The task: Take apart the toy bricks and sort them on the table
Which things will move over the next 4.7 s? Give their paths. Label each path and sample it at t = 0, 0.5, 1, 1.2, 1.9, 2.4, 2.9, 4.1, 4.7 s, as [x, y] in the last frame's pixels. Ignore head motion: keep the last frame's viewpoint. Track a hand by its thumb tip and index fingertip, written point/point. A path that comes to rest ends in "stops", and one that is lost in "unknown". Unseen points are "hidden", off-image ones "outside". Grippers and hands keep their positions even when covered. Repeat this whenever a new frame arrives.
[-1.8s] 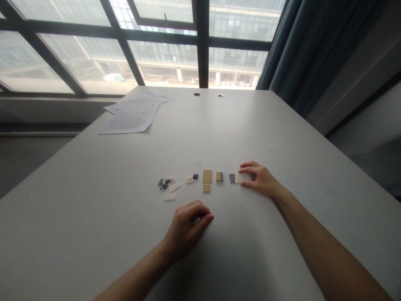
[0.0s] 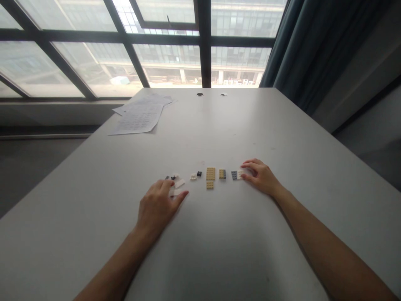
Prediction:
white flat tile: [175, 192] [175, 192] [175, 192] [175, 192] hidden hidden hidden [208, 198] [209, 198]
white flat tile: [179, 183] [179, 183] [183, 185] [184, 186] [210, 206] [225, 189] [224, 190] [217, 197] [214, 197]
left hand: [185, 190]/[175, 186] [194, 204]/[191, 206] [182, 188]/[182, 186] [182, 189]/[182, 190] [206, 209]/[208, 210] [205, 212]/[200, 205] [196, 202]/[200, 199] [207, 211]/[210, 210] [208, 213]/[213, 207]
right hand: [243, 174]/[241, 168] [244, 172]/[242, 168] [246, 171]/[243, 168] [247, 170]/[244, 168] [213, 209]/[210, 205] [228, 189]/[228, 190] [226, 191]/[226, 190] [219, 207]/[218, 207] [218, 208]/[213, 205]

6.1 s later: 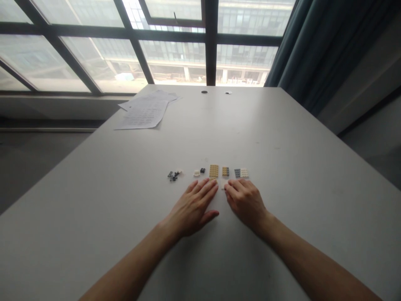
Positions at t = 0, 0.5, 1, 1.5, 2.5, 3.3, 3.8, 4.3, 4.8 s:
small white brick cluster: [196, 173] [196, 173] [196, 173] [196, 173] [196, 173] [196, 174] [199, 179] [202, 184] [206, 191]
left hand: [217, 212]/[220, 187] [215, 211]/[218, 192] [215, 210]/[218, 191] [214, 210]/[218, 194] [215, 210]/[219, 195] [198, 188]/[200, 177] [197, 188]/[199, 187] [198, 190]/[198, 192] [205, 191]/[203, 187]
right hand: [228, 191]/[225, 190] [228, 191]/[225, 189] [227, 192]/[224, 189] [229, 190]/[227, 189] [229, 189]/[226, 188] [229, 191]/[225, 190] [228, 193]/[223, 192] [223, 202]/[217, 204] [218, 205]/[214, 194]

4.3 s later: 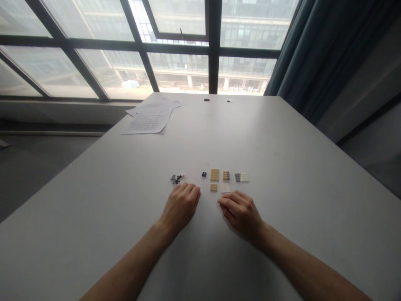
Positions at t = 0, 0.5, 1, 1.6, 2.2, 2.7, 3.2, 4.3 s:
small white brick cluster: [203, 188] [207, 194] [214, 201] [218, 203] [216, 201] [217, 203] [239, 186] [237, 186]
left hand: [199, 193]/[199, 195] [206, 194]/[204, 190] [211, 200]/[210, 198] [214, 205]/[216, 205] [211, 203]/[211, 200] [210, 210]/[215, 213] [210, 210]/[215, 213] [202, 182]/[207, 175]
right hand: [223, 206]/[218, 207] [219, 208]/[215, 197] [216, 204]/[216, 203] [220, 204]/[219, 199] [220, 205]/[219, 201] [218, 205]/[219, 201] [245, 188]/[238, 189] [239, 188]/[237, 188]

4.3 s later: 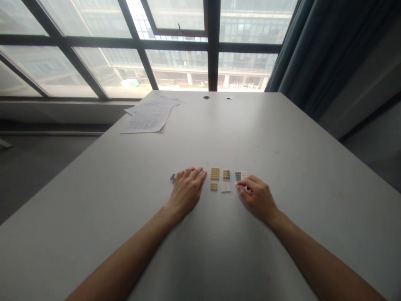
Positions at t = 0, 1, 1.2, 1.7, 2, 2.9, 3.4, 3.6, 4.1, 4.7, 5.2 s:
black square brick: hidden hidden hidden [214, 213] [214, 215] [190, 171] stops
small gray brick cluster: [173, 177] hidden hidden hidden hidden hidden hidden [212, 202] hidden hidden [213, 204]
left hand: [202, 182]/[207, 174] [216, 213]/[213, 214] [212, 211]/[213, 208] [174, 183]/[177, 177] [171, 189]/[175, 186] [208, 210]/[210, 213] [208, 203]/[212, 205] [208, 204]/[210, 199] [207, 202]/[210, 201] [209, 202]/[208, 204] [211, 206]/[211, 206]
right hand: [240, 186]/[237, 187] [215, 212]/[212, 208] [218, 209]/[216, 205] [217, 217]/[213, 214] [217, 219]/[213, 216] [216, 207]/[212, 209] [228, 202]/[221, 212] [230, 200]/[226, 210] [217, 208]/[215, 211] [214, 207]/[211, 205] [216, 203]/[215, 206]

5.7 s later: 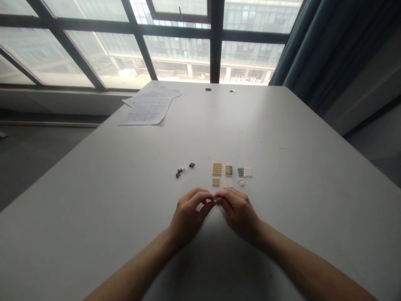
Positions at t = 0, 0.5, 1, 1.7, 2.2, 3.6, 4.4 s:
right hand: [219, 199]/[214, 199] [221, 202]/[217, 208] [220, 203]/[223, 214] [220, 204]/[219, 204] [221, 198]/[218, 200] stops

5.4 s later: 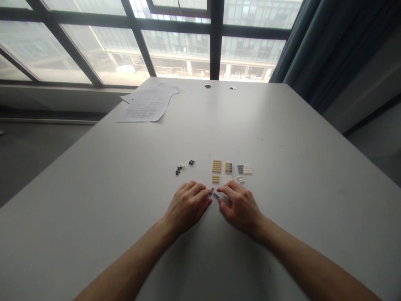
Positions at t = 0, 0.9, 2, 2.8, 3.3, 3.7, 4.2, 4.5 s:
black square brick: [192, 162] [192, 162] [192, 162] [193, 163] [215, 176] [220, 182] [226, 191] hidden
left hand: [210, 199]/[212, 194] [210, 197]/[211, 196] [210, 196]/[213, 192] [194, 169]/[195, 162] [212, 178]/[217, 175] [224, 190]/[225, 187] [225, 194]/[227, 190] [224, 196]/[230, 191]
right hand: [223, 200]/[218, 193] [218, 194]/[219, 197] [219, 193]/[217, 196] [221, 193]/[217, 195] [225, 190]/[220, 181] [228, 191]/[223, 183] [231, 190]/[227, 196] [230, 191]/[229, 200]

